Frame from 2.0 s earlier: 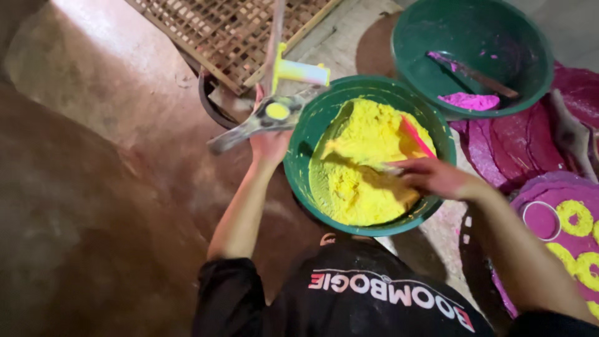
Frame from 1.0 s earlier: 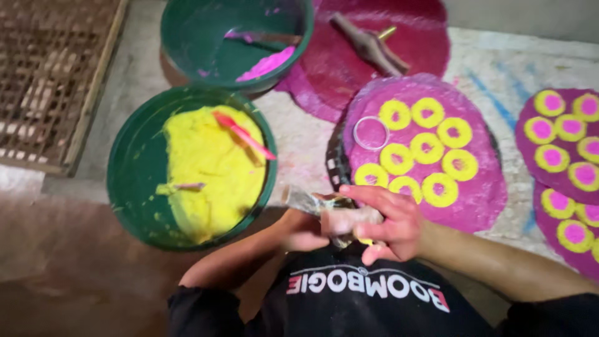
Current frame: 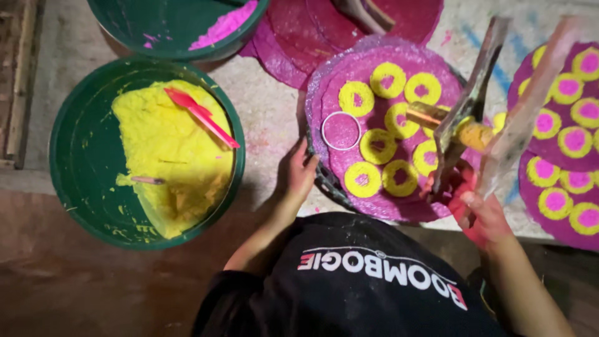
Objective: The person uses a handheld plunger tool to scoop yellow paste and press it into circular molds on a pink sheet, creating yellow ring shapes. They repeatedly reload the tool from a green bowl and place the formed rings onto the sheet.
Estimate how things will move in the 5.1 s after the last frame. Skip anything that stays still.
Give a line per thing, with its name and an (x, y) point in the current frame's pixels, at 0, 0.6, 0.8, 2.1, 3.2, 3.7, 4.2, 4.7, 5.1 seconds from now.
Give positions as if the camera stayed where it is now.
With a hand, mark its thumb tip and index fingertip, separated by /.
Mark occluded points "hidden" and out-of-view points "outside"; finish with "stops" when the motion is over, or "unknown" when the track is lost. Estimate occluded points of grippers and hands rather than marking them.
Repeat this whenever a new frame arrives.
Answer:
dough press with yellow plunger: (473, 133) (439, 120) (378, 131) (335, 82) (433, 90) (296, 3) (287, 10) stops
wooden dough press with pink plunger: (363, 11) (363, 11) (363, 11) (363, 11) (363, 11) (363, 11) (363, 11) (365, 31) (358, 89)
white ring mold: (341, 131) (341, 131) (341, 131) (341, 131) (321, 122) (284, 166) (261, 170) stops
left hand: (321, 157)/(307, 132) (340, 153)/(314, 104) (328, 106)/(331, 74) (279, 43)/(291, 49) (339, 150)/(312, 106) (298, 185)/(272, 148) (293, 190)/(272, 160) (312, 110)/(298, 77) (302, 39)/(310, 57)
right hand: (464, 195)/(443, 160) (438, 191)/(426, 160) (435, 168)/(382, 178) (381, 117)/(379, 126) (474, 140)/(438, 131) (308, 24)/(300, 36) (340, 32)/(356, 7) (397, 42)/(391, 68) (386, 92)/(391, 122)

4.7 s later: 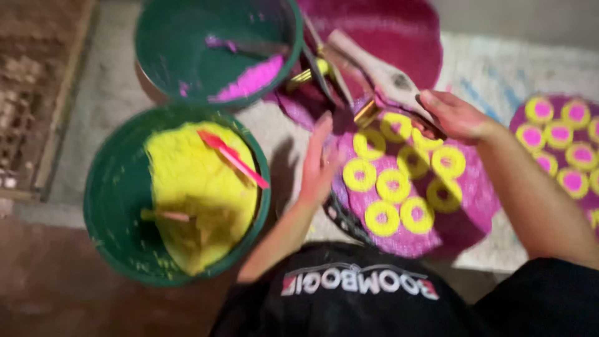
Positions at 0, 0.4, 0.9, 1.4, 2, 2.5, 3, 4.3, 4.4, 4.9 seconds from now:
wooden dough press with pink plunger: (391, 86) (384, 137) (380, 141) (384, 142) (341, 221) outside outside (164, 48) (166, 46) (165, 42)
long spatula with pink paste: (248, 46) (248, 46) (248, 46) (248, 46) (248, 46) (248, 46) (248, 46) (281, 36) (285, 36) (262, 67)
left hand: (341, 155)/(328, 124) (332, 90)/(339, 106) (331, 96)/(334, 110) (344, 132)/(346, 135) (344, 215)/(347, 183) outside (209, 327)/(221, 290) (207, 64)/(178, 47) (208, 61)/(178, 43) (207, 55)/(181, 37)
right hand: (421, 96)/(415, 118) (410, 139)/(414, 166) (398, 146)/(402, 154) (408, 148)/(408, 162) (390, 214)/(393, 182) outside/(342, 322) (334, 267)/(334, 233) (297, 39)/(297, 36) (300, 34)/(299, 37) (278, 86)/(274, 76)

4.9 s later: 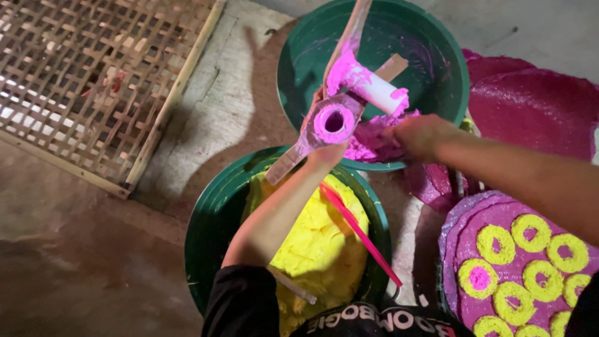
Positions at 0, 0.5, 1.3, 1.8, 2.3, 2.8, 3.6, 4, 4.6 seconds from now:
wooden dough press with pink plunger: (342, 105) (331, 102) (375, 247) (335, 224) (347, 242) (350, 248) (315, 240) (338, 238) (301, 194)
long spatula with pink paste: (393, 133) (406, 171) (517, 308) (520, 331) outside outside outside outside outside
left hand: (358, 115)/(340, 91) (351, 109)/(338, 90) (391, 254)/(388, 218) (339, 238)/(316, 203) (357, 262)/(354, 236) (368, 266)/(356, 219) (340, 258)/(312, 197) (344, 246)/(348, 215) (298, 200)/(267, 166)
right hand: (403, 157)/(400, 143) (418, 183)/(384, 166) (461, 305)/(430, 282) (455, 306)/(422, 278) (421, 305)/(401, 283) (423, 294)/(411, 272) (533, 321)/(499, 289) (410, 289)/(395, 266) (380, 273)/(370, 248)

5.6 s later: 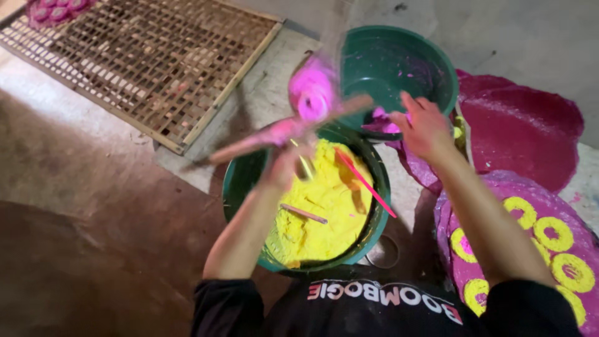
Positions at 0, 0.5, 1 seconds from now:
wooden dough press with pink plunger: (304, 114) (411, 214) (442, 238)
left hand: (309, 148)/(308, 138) (386, 236)/(392, 213) (429, 252)/(446, 240)
right hand: (401, 109)/(414, 76) (482, 226)/(510, 173) (467, 265)/(463, 213)

